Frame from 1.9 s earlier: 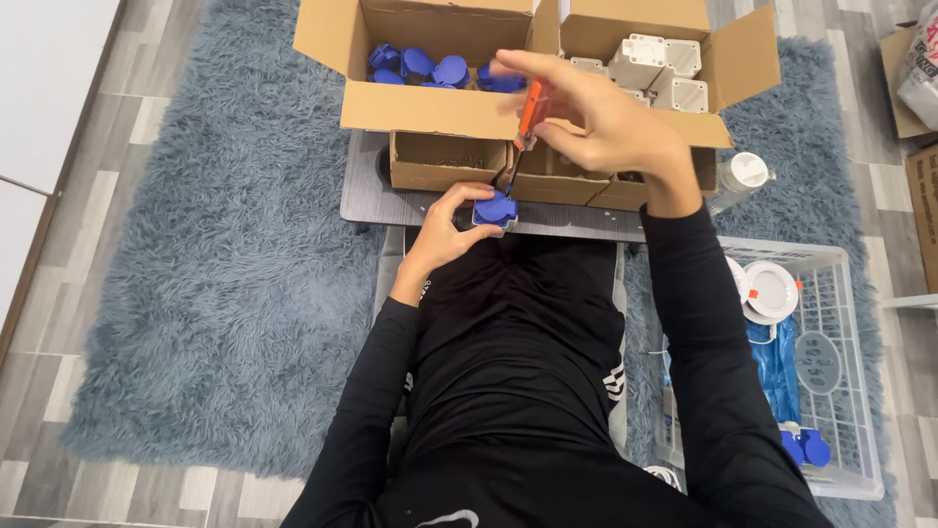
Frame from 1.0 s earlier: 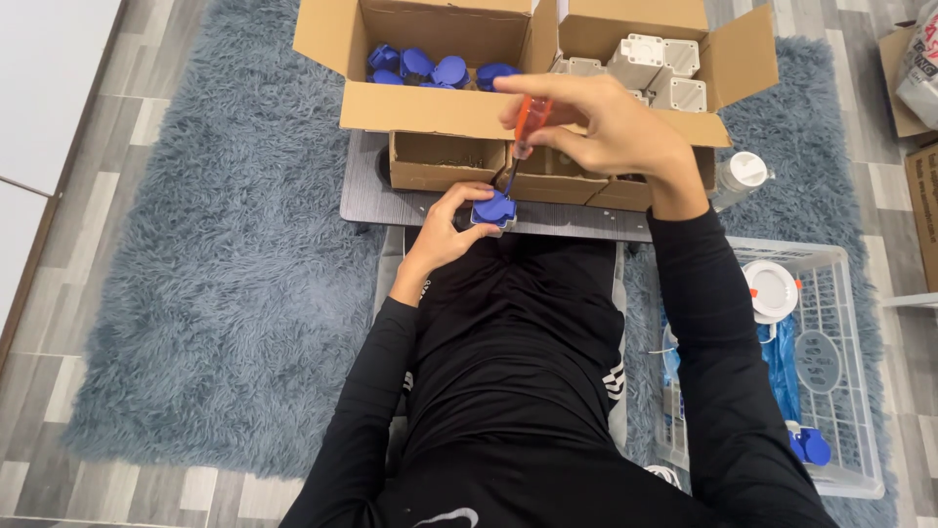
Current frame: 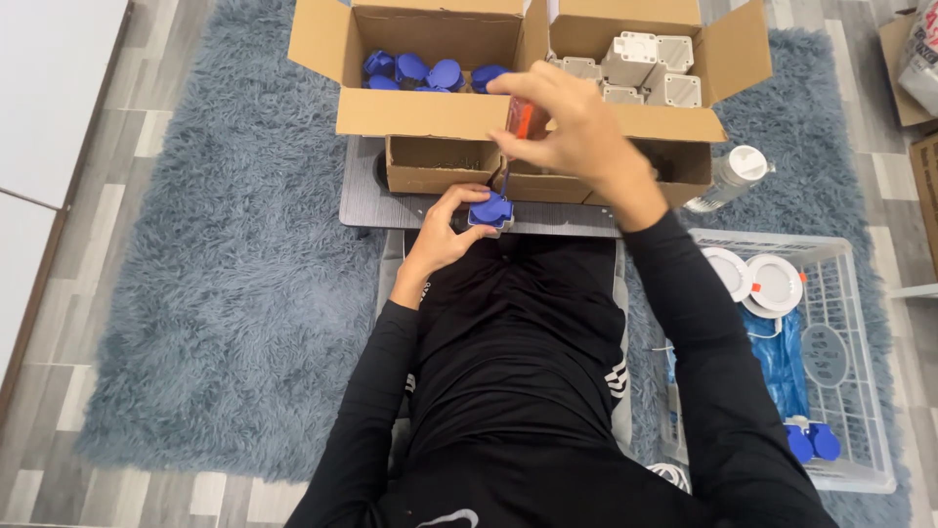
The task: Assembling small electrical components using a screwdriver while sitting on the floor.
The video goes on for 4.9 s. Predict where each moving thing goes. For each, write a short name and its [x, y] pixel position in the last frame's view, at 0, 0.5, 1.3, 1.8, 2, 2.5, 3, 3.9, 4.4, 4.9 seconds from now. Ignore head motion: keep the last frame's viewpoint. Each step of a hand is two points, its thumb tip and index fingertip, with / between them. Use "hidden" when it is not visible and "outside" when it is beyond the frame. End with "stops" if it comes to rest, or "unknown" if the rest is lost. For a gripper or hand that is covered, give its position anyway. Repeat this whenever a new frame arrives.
orange-handled screwdriver: [517, 129] [521, 135] [680, 39] [742, 106] [722, 85] [818, 92] [836, 163] [705, 101] [717, 61] [707, 79]
white socket with blue cap: [491, 211] [489, 210] [479, 172] [478, 199] [493, 197] stops
grey lap table: [531, 217] [531, 217] [531, 217] [531, 217] [531, 217] [531, 217] [531, 217] [565, 52] [572, 23] [561, 78]
left hand: [493, 233]/[487, 202] [494, 230]/[488, 200] [500, 160]/[490, 127] [504, 120]/[489, 84] [500, 99]/[479, 108] [271, 72]/[278, 81] [244, 143]/[239, 148] [371, 51]/[384, 76] [369, 34]/[384, 62] [366, 63]/[379, 87]
right hand: [495, 130]/[494, 90] [527, 145]/[499, 82] [697, 7]/outside [775, 68]/[748, 64] [743, 46]/[719, 53] [813, 75]/[825, 96] [829, 163]/[837, 153] [695, 91]/[697, 103] [707, 57]/[704, 76] [695, 83]/[692, 96]

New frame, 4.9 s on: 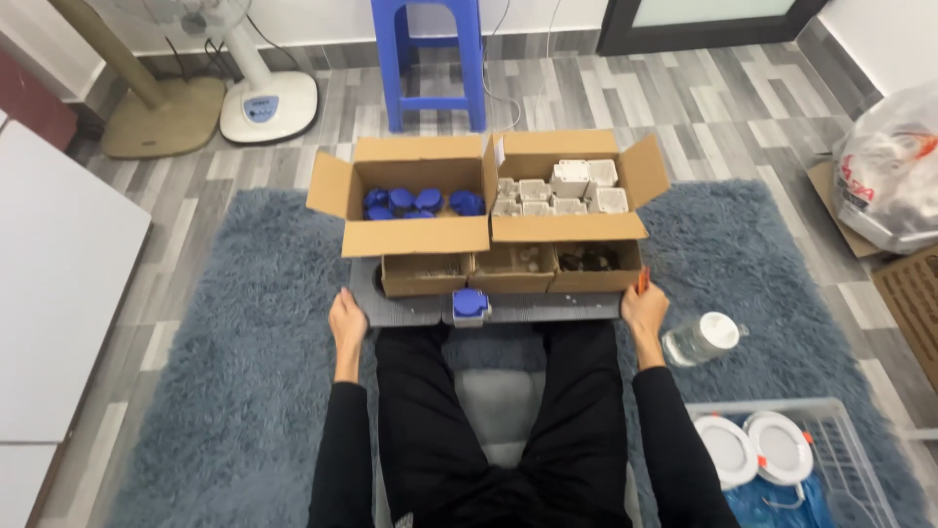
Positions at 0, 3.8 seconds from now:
orange-handled screwdriver: [643, 279] [678, 398]
grey lap table: [506, 307] [486, 326]
left hand: [343, 288]/[356, 301] [294, 370]/[298, 366]
right hand: [633, 283]/[634, 291] [667, 405]/[684, 403]

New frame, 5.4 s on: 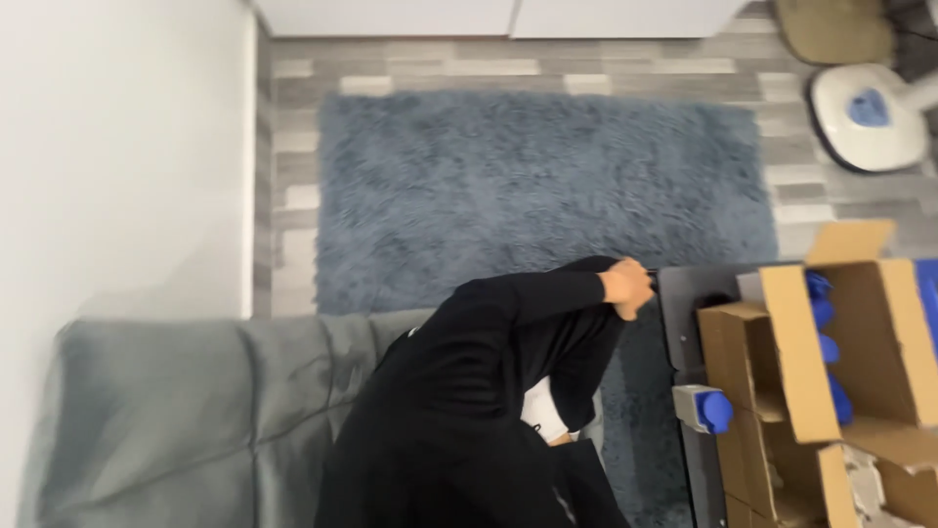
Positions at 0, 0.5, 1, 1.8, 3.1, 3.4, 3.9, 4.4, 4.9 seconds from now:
orange-handled screwdriver: hidden hidden outside outside outside outside outside [901, 518] [827, 391]
grey lap table: [701, 440] [701, 440] [701, 440] [701, 440] [686, 422] [690, 423] [727, 402] stops
left hand: [636, 316]/[637, 297] [641, 312]/[646, 292] [627, 312]/[616, 296] [635, 278]/[631, 272] [646, 266]/[649, 251] [642, 266]/[643, 251] [664, 262]/[666, 238] [676, 265]/[679, 239] [680, 265]/[685, 238]

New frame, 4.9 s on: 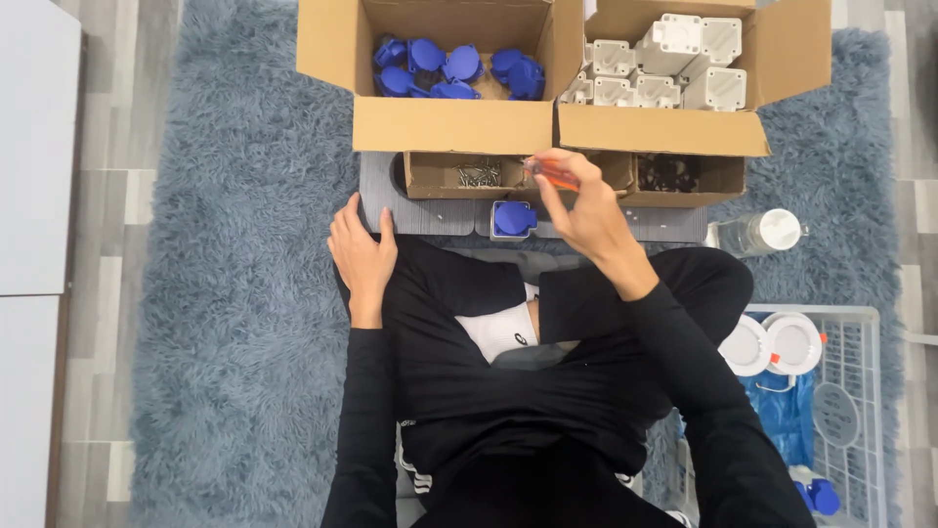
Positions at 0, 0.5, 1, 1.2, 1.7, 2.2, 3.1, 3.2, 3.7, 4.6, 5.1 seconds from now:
orange-handled screwdriver: [551, 175] [556, 186] [606, 196] [615, 199] [628, 201] [631, 206] [653, 202] [655, 201] [648, 197] [576, 211] [574, 215]
small metal screw: hidden hidden [492, 177] [481, 178] [482, 186] [480, 204] [499, 227] [516, 240] [543, 237] [531, 252] hidden
left hand: [389, 211]/[359, 195] [396, 205]/[369, 186] [484, 197]/[468, 165] [484, 188]/[480, 165] [476, 190]/[480, 175] [472, 207]/[475, 192] [497, 232]/[501, 217] [512, 245]/[508, 213] [514, 256]/[504, 215] [531, 250]/[514, 223] [530, 250]/[516, 226]
right hand: [534, 175]/[556, 159] [538, 185]/[560, 168] [609, 198]/[652, 183] [630, 198]/[674, 185] [653, 200]/[698, 184] [664, 205]/[708, 188] [670, 203]/[739, 151] [670, 201]/[746, 146] [651, 198]/[716, 144] [578, 222]/[583, 162] [540, 209]/[562, 159]

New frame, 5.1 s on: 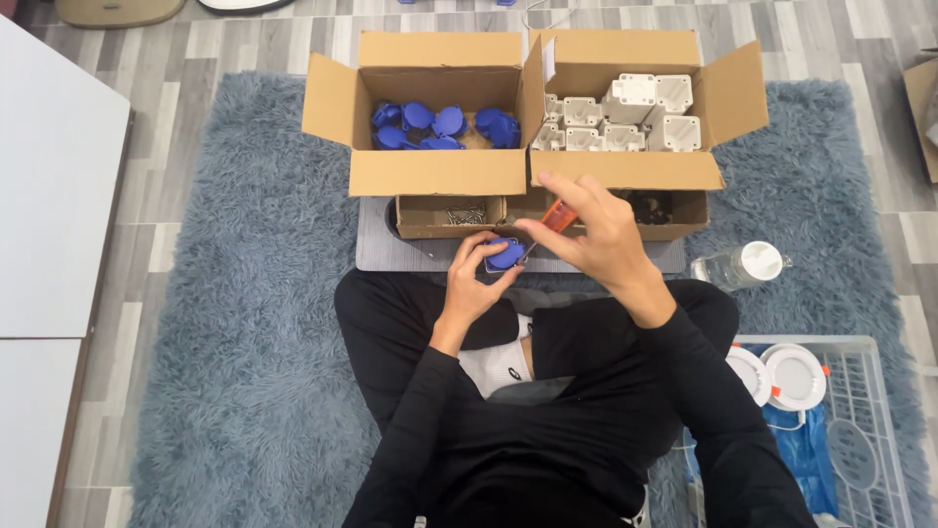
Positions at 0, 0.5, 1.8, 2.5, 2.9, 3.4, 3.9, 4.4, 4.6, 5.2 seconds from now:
right hand: [523, 220]/[538, 173] [549, 233]/[532, 179] [531, 232]/[531, 185] [522, 226]/[532, 180] [558, 242]/[526, 190] [518, 224]/[525, 182] [531, 241]/[513, 191] [544, 242]/[515, 183] [549, 241]/[521, 184] [533, 245]/[510, 199]

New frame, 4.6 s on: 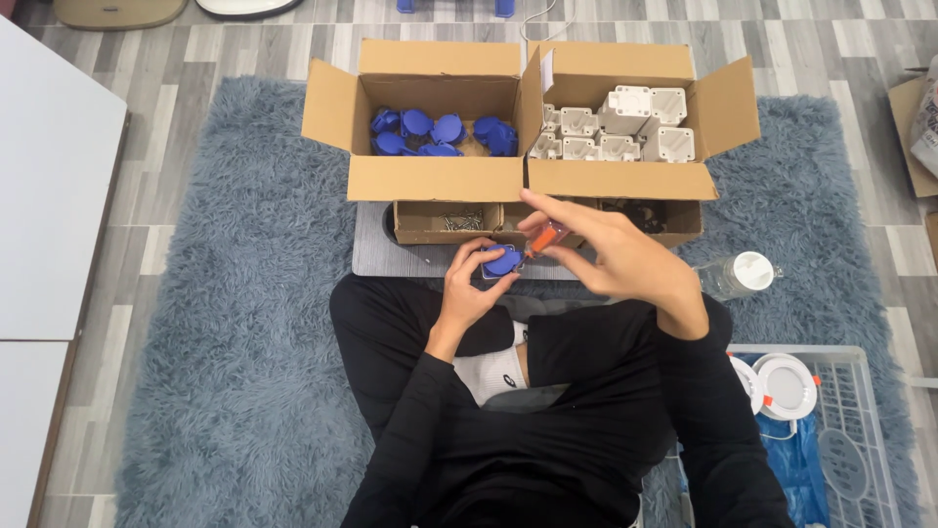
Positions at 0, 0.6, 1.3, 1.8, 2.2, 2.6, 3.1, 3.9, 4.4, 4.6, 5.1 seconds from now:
orange-handled screwdriver: [544, 239] [538, 240] [541, 236] [556, 227] [536, 225] [526, 219] [563, 225] [594, 245] [599, 249] stops
small metal screw: hidden hidden hidden hidden hidden hidden hidden [471, 232] [470, 240] [468, 243] [465, 250]
left hand: [516, 276]/[503, 252] [516, 277]/[504, 252] [519, 280]/[505, 254] [519, 281]/[506, 254] [513, 281]/[511, 254] [520, 287]/[507, 248] [531, 285]/[498, 249] [469, 238]/[473, 220] [459, 242]/[467, 235] [460, 246]/[465, 238] [459, 252]/[464, 243]
right hand: [549, 250]/[523, 193] [534, 253]/[512, 207] [531, 251]/[536, 204] [555, 232]/[587, 197] [526, 234]/[548, 218] [510, 227]/[528, 212] [553, 230]/[582, 218] [616, 247]/[655, 235] [624, 247]/[661, 235] stops

